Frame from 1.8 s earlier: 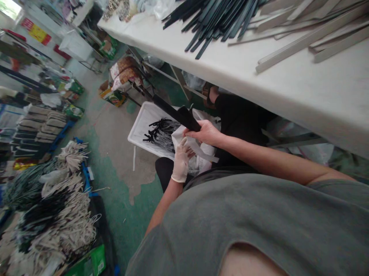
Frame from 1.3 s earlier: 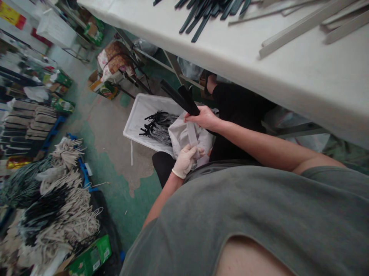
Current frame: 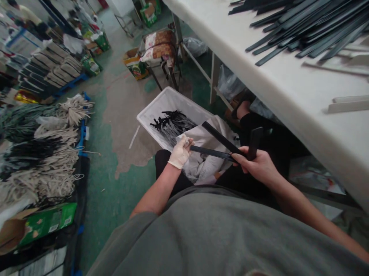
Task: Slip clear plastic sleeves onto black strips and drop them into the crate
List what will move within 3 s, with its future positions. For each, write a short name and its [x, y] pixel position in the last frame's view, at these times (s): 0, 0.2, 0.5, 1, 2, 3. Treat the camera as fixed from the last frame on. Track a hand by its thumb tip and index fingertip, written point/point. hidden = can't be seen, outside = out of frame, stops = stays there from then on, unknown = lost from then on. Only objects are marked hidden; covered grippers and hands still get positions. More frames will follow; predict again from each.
bundle of black strips: [249, 148] [241, 146] [232, 146] [217, 152] [215, 149] [213, 145]
black strip: [211, 152] [208, 152] [209, 149] [208, 153] [202, 150] [205, 149]
clear plastic sleeve: [183, 140] [184, 142] [187, 143] [186, 144] [174, 142] [188, 142]
left hand: [184, 136]/[187, 139] [186, 137]/[189, 141] [189, 141]/[191, 142] [197, 145]/[195, 147] [195, 145]/[196, 147] [198, 144]/[199, 145]
right hand: [230, 154]/[233, 157] [225, 153]/[230, 156] [226, 153]/[230, 157] [219, 156]/[217, 153] [211, 153]/[212, 151] [212, 152]/[217, 152]

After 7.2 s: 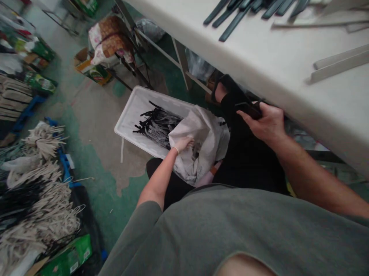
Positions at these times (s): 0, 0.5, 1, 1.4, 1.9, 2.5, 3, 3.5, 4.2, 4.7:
bundle of black strips: [249, 109] [256, 115] [255, 118] [250, 112] [232, 141] [210, 149] [218, 134] [210, 130] [207, 129] [202, 129]
clear plastic sleeve: hidden hidden hidden hidden [191, 159] [181, 165] [183, 149] [194, 149] [207, 154] [203, 153]
left hand: [191, 137]/[194, 141] [217, 152]/[219, 153] [203, 149]/[202, 150] [189, 151]/[191, 154] [183, 160]/[184, 157] [175, 148]/[174, 148] [169, 128]/[173, 134] [202, 151]/[190, 140] [216, 160]/[216, 160] [211, 154]/[206, 154]
right hand: [239, 113]/[242, 112] [243, 114]/[243, 113] [242, 115]/[241, 114] [242, 115]/[242, 110] [219, 157]/[213, 153] [203, 174]/[205, 171] [207, 153]/[201, 156] [200, 148]/[197, 151] [201, 147]/[200, 149] [199, 144]/[202, 146]

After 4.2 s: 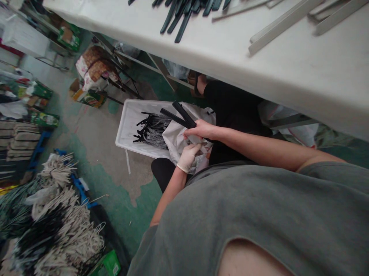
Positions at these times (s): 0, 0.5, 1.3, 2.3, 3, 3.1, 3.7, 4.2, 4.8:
bundle of black strips: [187, 118] [184, 119] [184, 125] [213, 119] [207, 128] [207, 129] [203, 126] [204, 136] [205, 131]
black strip: hidden hidden hidden [188, 128] [188, 139] [188, 140] [186, 136] [187, 142] [189, 139]
clear plastic sleeve: [194, 140] [191, 140] [196, 142] [165, 138] [166, 141] [166, 142] [167, 140] stops
left hand: [203, 143]/[205, 144] [198, 139]/[195, 141] [206, 145]/[204, 148] [160, 135]/[164, 140] [166, 136]/[168, 138] [167, 137]/[169, 137] [164, 137]/[167, 139] [163, 138]/[167, 140] [167, 138]/[169, 138]
right hand: [185, 134]/[186, 137] [185, 133]/[189, 135] [186, 133]/[190, 135] [201, 136]/[204, 140] [202, 145]/[211, 149] [201, 144]/[212, 149] [199, 141]/[208, 145] [201, 147]/[211, 151] [203, 143]/[212, 148]

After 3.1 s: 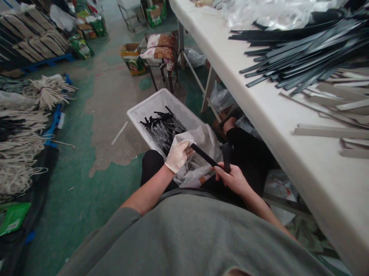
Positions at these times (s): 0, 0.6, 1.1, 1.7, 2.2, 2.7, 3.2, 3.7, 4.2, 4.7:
bundle of black strips: [227, 158] [225, 154] [219, 162] [222, 159] [221, 161] [220, 159] [213, 145] [194, 145] [200, 152] [196, 148]
black strip: [205, 156] [205, 151] [201, 156] [204, 155] [203, 156] [205, 156] [196, 148] [181, 147] [187, 154] [189, 154]
clear plastic sleeve: [185, 143] [186, 142] [184, 144] [186, 143] [186, 143] [191, 146] [175, 133] [154, 132] [167, 144] [177, 148]
left hand: [189, 140]/[189, 141] [185, 139]/[186, 141] [183, 138]/[184, 142] [187, 141]/[187, 142] [185, 139]/[185, 143] [192, 144]/[191, 146] [190, 141]/[191, 143] [173, 140]/[176, 142] [177, 145]/[180, 147] [184, 147]/[186, 149]
right hand: [214, 166]/[218, 176] [214, 163]/[217, 171] [211, 168]/[215, 177] [214, 166]/[217, 176] [213, 168]/[217, 177] [211, 165]/[214, 173] [206, 155]/[210, 164] [191, 153]/[195, 160] [195, 159]/[201, 166] [195, 157]/[199, 163]

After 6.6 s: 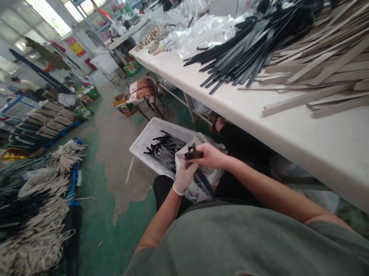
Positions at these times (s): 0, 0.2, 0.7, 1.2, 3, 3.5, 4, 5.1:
bundle of black strips: [194, 155] [200, 155] [222, 129] [230, 128] hidden [240, 145] [249, 148] [251, 148]
black strip: [202, 178] [201, 180] [172, 147] [169, 138] hidden hidden hidden hidden
clear plastic sleeve: [201, 177] [201, 180] [172, 160] [167, 141] hidden hidden hidden hidden
left hand: [198, 164]/[196, 158] [203, 168]/[202, 167] [175, 158]/[177, 162] [163, 142]/[161, 141] [176, 151]/[175, 152] [190, 143]/[191, 146] [236, 180]/[238, 180] [188, 159]/[190, 160]
right hand: [189, 158]/[191, 159] [191, 162]/[194, 162] [205, 134]/[204, 134] [223, 132]/[226, 131] unknown

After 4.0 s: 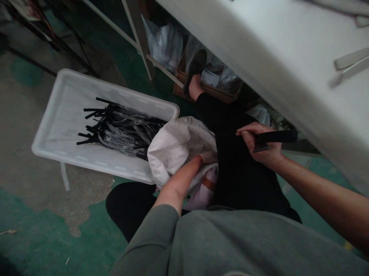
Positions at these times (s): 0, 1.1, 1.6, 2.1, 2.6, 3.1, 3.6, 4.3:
bundle of black strips: [272, 138] [256, 130] [248, 132] [243, 128] hidden [256, 226] [218, 164] [203, 136]
clear plastic sleeve: hidden hidden hidden [196, 221] outside [149, 191] [207, 199] [205, 189]
left hand: [217, 155]/[218, 155] [178, 174]/[177, 169] [177, 150]/[176, 147] [178, 231]/[182, 213] unknown
right hand: [241, 132]/[237, 134] [249, 132]/[243, 128] [247, 134]/[240, 132] [239, 132]/[236, 128] unknown

